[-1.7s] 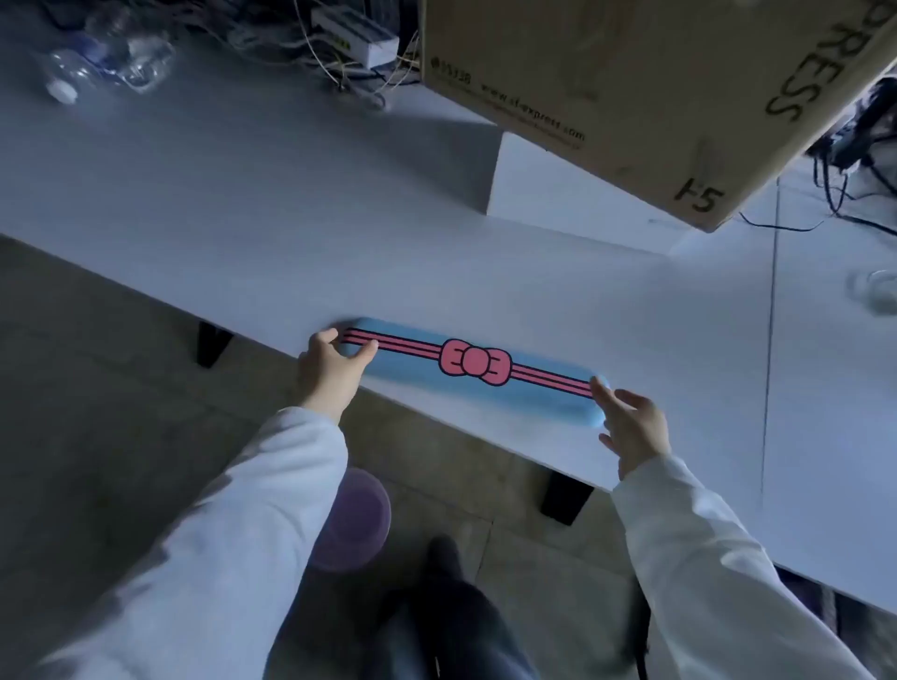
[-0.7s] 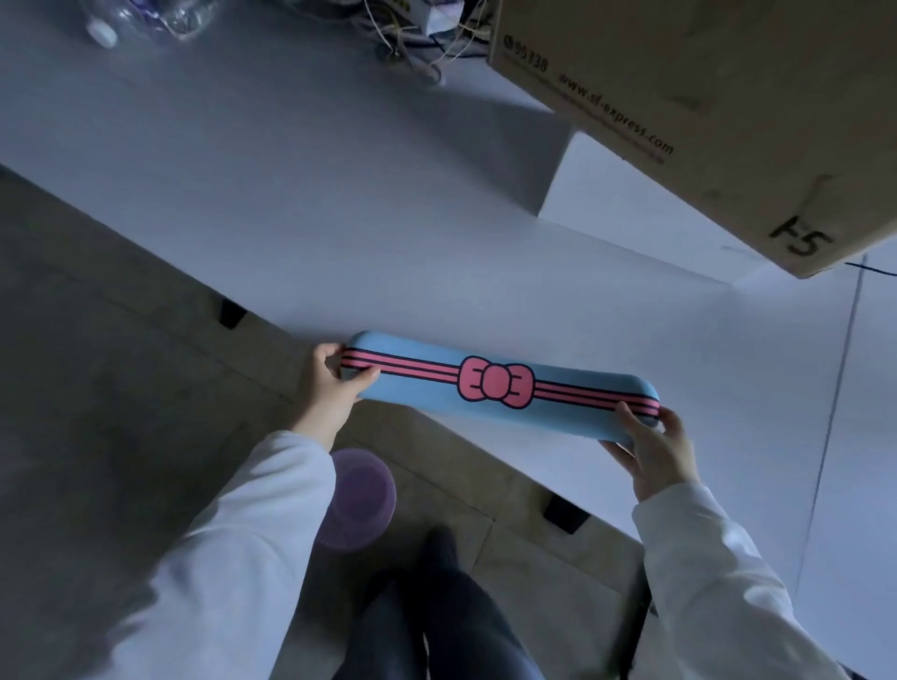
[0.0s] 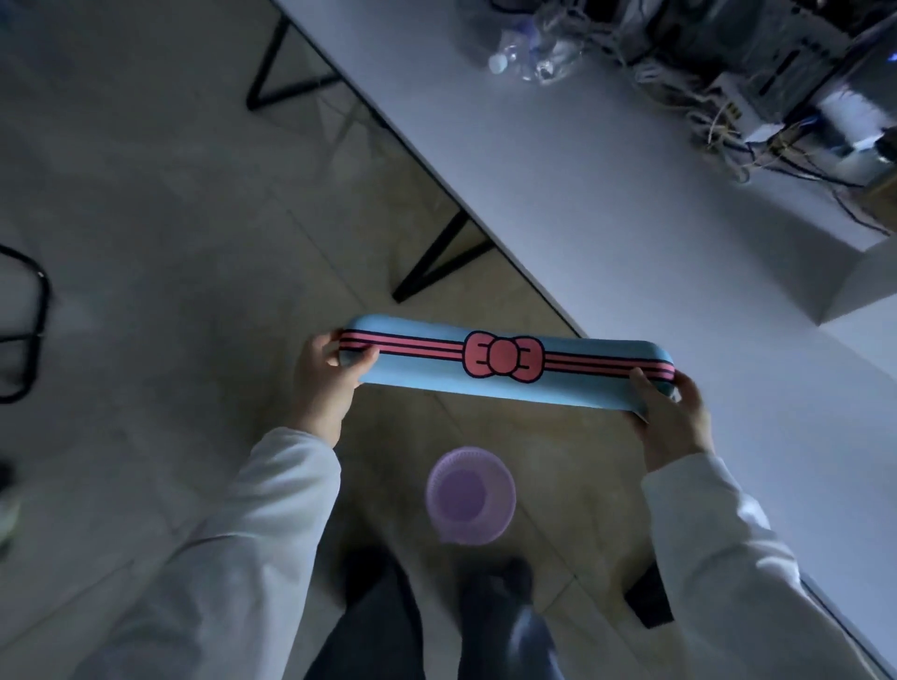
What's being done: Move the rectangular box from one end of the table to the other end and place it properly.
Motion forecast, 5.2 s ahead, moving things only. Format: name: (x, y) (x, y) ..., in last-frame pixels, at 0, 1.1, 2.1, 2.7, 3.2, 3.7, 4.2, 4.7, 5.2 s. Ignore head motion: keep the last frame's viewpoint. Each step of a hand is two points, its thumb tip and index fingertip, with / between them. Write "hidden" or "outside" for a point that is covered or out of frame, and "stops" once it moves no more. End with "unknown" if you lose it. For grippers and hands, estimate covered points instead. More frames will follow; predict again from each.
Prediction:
blue rectangular pad with pink bow: (503, 360) (216, 125) outside outside outside outside outside outside outside
left hand: (380, 345)/(371, 336) (79, 131)/(66, 135) outside outside outside outside outside outside outside
right hand: (634, 368)/(648, 360) (320, 96)/(348, 102) outside outside outside outside outside outside outside

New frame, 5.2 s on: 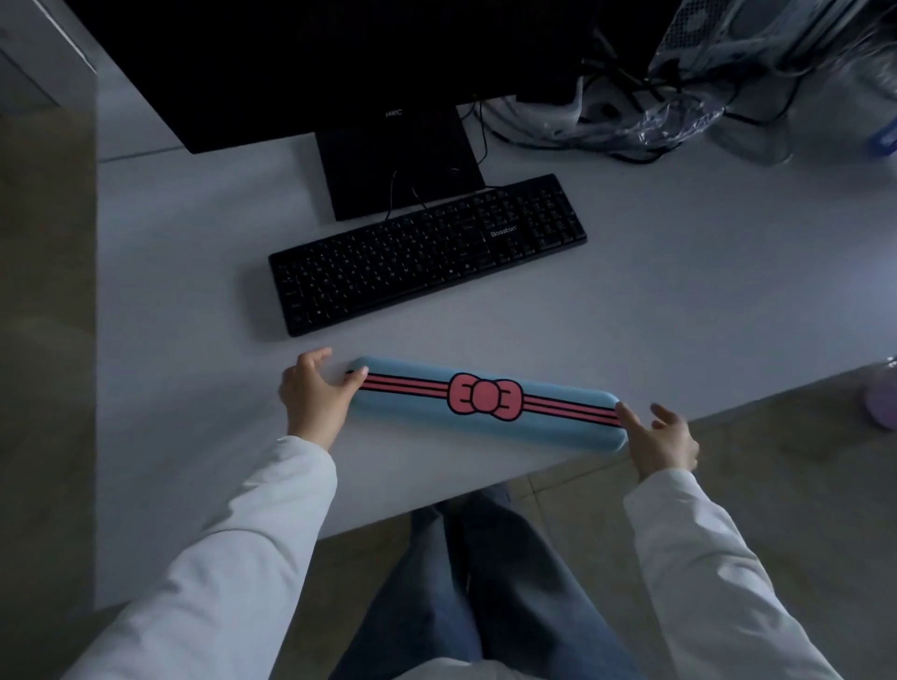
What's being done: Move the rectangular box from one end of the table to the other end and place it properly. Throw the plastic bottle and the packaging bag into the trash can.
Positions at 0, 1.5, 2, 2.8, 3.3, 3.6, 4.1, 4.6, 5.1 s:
blue rectangular pad with pink bow: (485, 400) (480, 349) stops
left hand: (364, 369)/(327, 354) (367, 373)/(342, 371) (380, 332)/(358, 324) (446, 352)/(432, 322) (372, 382)/(342, 359) (359, 387)/(328, 372) (587, 311)/(573, 304) (855, 316)/(830, 309) outside
right hand: (621, 400)/(651, 404) (585, 310)/(596, 303) (578, 280)/(602, 250) (503, 325)/(498, 302) (551, 314)/(559, 290) (615, 320)/(629, 294) (776, 331)/(777, 313) outside outside

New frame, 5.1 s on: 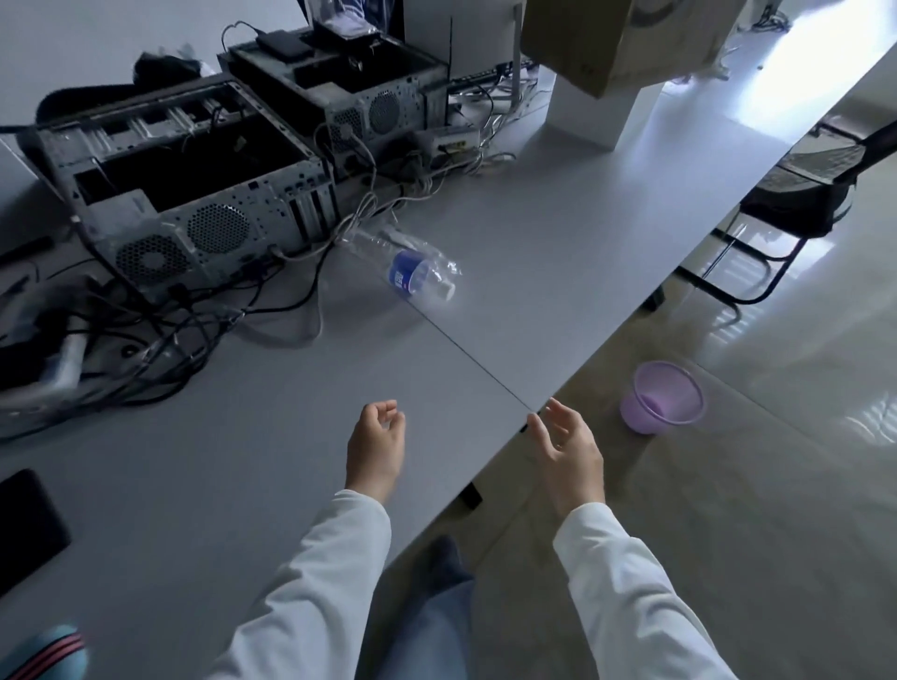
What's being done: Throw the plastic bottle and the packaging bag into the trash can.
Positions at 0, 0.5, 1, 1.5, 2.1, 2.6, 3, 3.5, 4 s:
clear plastic bottle with blue label: (404, 268) (404, 268) (404, 268) (402, 269) (407, 270) (474, 268) (630, 262) (787, 310) (749, 336)
clear plastic packaging bag: (433, 258) (433, 258) (433, 258) (416, 261) (426, 264) (513, 261) (670, 271) (840, 338) (795, 367)
left hand: (394, 411)/(391, 405) (396, 298)/(388, 302) (382, 251)/(357, 272) (389, 245)/(370, 271) (398, 239)/(379, 280) (468, 239)/(441, 255) (632, 230)/(599, 238) (800, 281)/(767, 286) (762, 314)/(736, 319)
right hand: (528, 415)/(545, 400) (501, 290)/(515, 289) (447, 236)/(462, 247) (405, 240)/(418, 249) (424, 253)/(425, 258) (512, 249)/(510, 256) (675, 252)/(669, 262) (852, 321)/(842, 328) (806, 352)/(802, 357)

